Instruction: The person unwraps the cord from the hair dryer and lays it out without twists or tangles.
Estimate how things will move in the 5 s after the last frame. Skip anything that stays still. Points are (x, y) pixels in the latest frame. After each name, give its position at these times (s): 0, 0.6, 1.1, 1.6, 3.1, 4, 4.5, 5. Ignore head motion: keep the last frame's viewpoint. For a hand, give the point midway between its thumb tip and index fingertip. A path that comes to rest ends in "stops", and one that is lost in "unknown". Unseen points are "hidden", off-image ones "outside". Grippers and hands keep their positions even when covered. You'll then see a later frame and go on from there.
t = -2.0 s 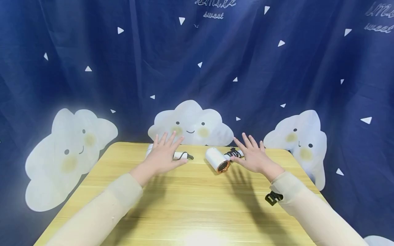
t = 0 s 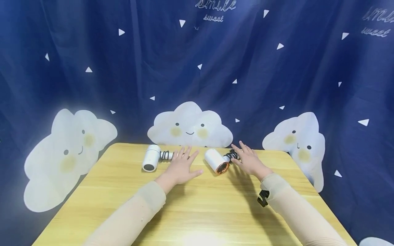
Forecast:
left hand: (199, 160) (205, 162) (208, 161) (211, 159) (211, 157) (212, 158) (211, 160) (210, 161)
right hand: (232, 152) (232, 152) (230, 151) (231, 150) (233, 154) (231, 157) (230, 159) (229, 163)

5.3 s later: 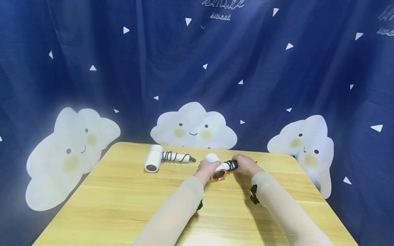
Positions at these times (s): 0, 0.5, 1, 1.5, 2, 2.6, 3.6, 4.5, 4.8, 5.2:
white hair dryer with orange ring and black cord: (223, 166) (221, 169) (219, 170) (218, 170) (215, 170) (208, 170) (200, 171) (196, 173) stops
left hand: (213, 164) (213, 165) (210, 166) (207, 166) (203, 166) (196, 164) (188, 164) (186, 170) (184, 169) (182, 168)
right hand: (233, 169) (233, 172) (231, 174) (231, 175) (228, 174) (222, 174) (214, 176) (211, 177) (208, 175) (207, 172)

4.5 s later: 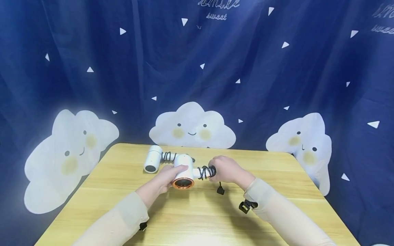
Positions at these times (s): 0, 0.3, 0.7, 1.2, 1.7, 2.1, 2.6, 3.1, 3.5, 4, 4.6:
white hair dryer with orange ring and black cord: (195, 173) (193, 172) (193, 171) (191, 171) (189, 170) (189, 171) (189, 171) (190, 172) (190, 172) (190, 173) (187, 174)
left hand: (184, 170) (182, 169) (181, 168) (179, 169) (177, 167) (176, 168) (177, 170) (178, 170) (177, 169) (178, 171) (175, 172)
right hand: (210, 177) (207, 174) (206, 172) (205, 171) (208, 171) (208, 170) (207, 169) (211, 167) (210, 164) (209, 159) (209, 159)

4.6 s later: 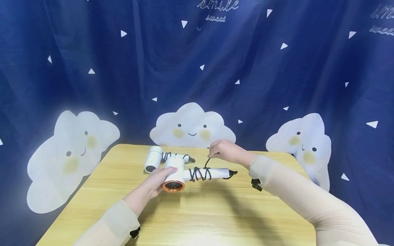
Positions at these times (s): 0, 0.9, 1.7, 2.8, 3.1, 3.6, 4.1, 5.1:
white hair dryer with orange ring and black cord: (187, 174) (186, 173) (183, 170) stops
left hand: (175, 172) (173, 171) (169, 168) (166, 167) stops
right hand: (209, 159) (215, 163) (215, 171) (213, 182) (214, 182) (219, 177) (223, 168) (224, 143)

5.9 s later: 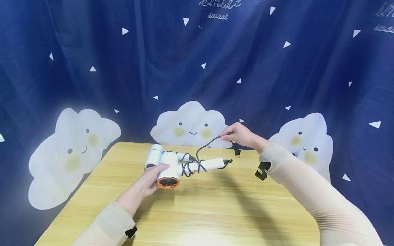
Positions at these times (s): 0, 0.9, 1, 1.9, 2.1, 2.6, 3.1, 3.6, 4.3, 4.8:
white hair dryer with orange ring and black cord: (182, 169) (181, 169) (181, 169) (180, 168) (179, 168) (177, 167) (175, 166) stops
left hand: (167, 167) (166, 167) (166, 167) (164, 166) (163, 166) (161, 166) (160, 166) stops
right hand: (219, 139) (218, 150) (218, 151) (221, 167) (220, 169) (221, 175) (222, 179) (224, 183) (224, 178) (225, 168)

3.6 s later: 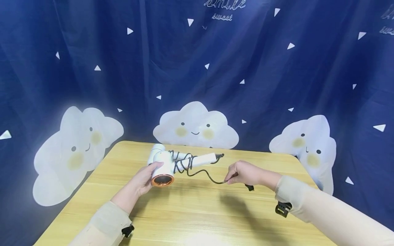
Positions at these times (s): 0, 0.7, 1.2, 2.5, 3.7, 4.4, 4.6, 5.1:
right hand: (226, 184) (226, 179) (228, 169) (230, 136) (224, 141) (223, 151) (222, 155) (219, 166)

